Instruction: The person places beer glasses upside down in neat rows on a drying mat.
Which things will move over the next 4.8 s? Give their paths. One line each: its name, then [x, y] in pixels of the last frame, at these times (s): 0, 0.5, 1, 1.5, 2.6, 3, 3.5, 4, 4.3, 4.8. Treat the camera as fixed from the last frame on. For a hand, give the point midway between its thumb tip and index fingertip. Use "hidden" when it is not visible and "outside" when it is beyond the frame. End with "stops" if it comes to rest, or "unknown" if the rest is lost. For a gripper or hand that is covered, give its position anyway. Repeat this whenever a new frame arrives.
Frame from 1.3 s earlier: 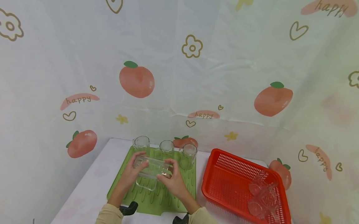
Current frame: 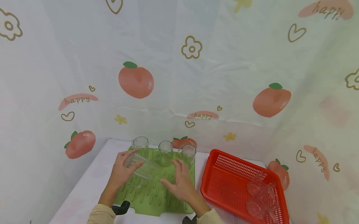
clear glass beer mug: [140, 167] [134, 166] [133, 168] [135, 171] [132, 172] stops
left hand: [138, 157] [133, 159] [133, 161] [135, 164] [124, 156] [116, 157] [118, 165] [116, 179] [120, 184] [123, 183]
right hand: [164, 170] [178, 169] [187, 169] [192, 167] [209, 164] [218, 164] [226, 164] [231, 165] [235, 165] [242, 167]

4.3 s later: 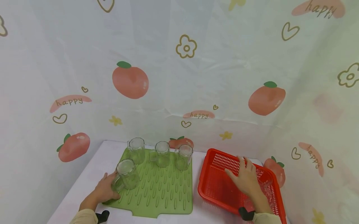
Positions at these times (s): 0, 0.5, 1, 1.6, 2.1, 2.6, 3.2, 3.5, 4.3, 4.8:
right hand: [232, 164] [239, 165] [245, 167] [248, 167] [251, 178] [252, 179] [255, 174] [256, 176] [256, 175] [256, 172]

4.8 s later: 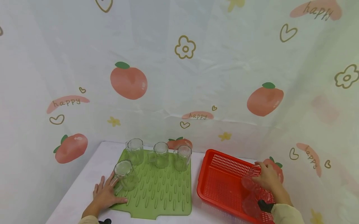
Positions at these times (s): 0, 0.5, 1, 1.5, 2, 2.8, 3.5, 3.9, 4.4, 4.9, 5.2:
clear glass beer mug: [252, 178] [251, 176] [252, 170] [249, 163] [244, 159] [230, 155] [213, 155] [206, 157] [197, 157] [190, 158] [186, 158]
right hand: [254, 172] [254, 171] [253, 166] [252, 162] [248, 159] [238, 155] [223, 157] [215, 158] [207, 159] [200, 160] [196, 160]

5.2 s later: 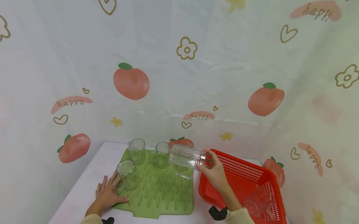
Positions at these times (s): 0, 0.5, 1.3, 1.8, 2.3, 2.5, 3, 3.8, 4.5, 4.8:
clear glass beer mug: [188, 157] [179, 158] [170, 161] [168, 161] [167, 159] [167, 159] [164, 160] [161, 163] stops
left hand: [122, 192] [122, 191] [119, 186] [117, 177] [119, 166] [124, 159] [143, 151] [152, 152] [154, 153] [154, 155]
right hand: [198, 159] [189, 159] [179, 161] [177, 161] [177, 160] [176, 160] [173, 162] stops

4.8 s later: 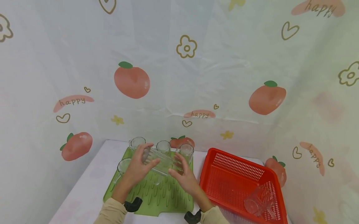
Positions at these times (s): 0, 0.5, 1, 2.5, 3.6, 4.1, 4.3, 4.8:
clear glass beer mug: [160, 162] [157, 163] [156, 167] [161, 174] stops
left hand: [154, 153] [158, 157] [161, 164] [167, 173] [161, 161] [139, 151] [130, 151] [121, 159]
right hand: [171, 162] [175, 161] [182, 161] [198, 164] [209, 163] [220, 164] [224, 164] [235, 164]

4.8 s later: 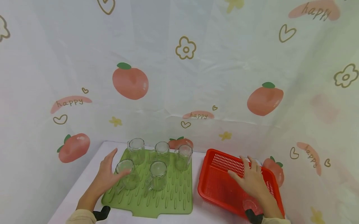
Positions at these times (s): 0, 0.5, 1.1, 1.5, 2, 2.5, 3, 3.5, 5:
clear glass beer mug: [255, 202] [255, 202] [255, 202] [255, 202] [255, 202] [255, 202] [255, 202] [255, 199] [245, 181]
left hand: [119, 160] [115, 170] [115, 178] [116, 182] [118, 185] [120, 186] stops
right hand: [234, 165] [244, 166] [251, 170] [255, 174] [255, 179] [252, 183] [252, 185] [253, 193] [246, 178]

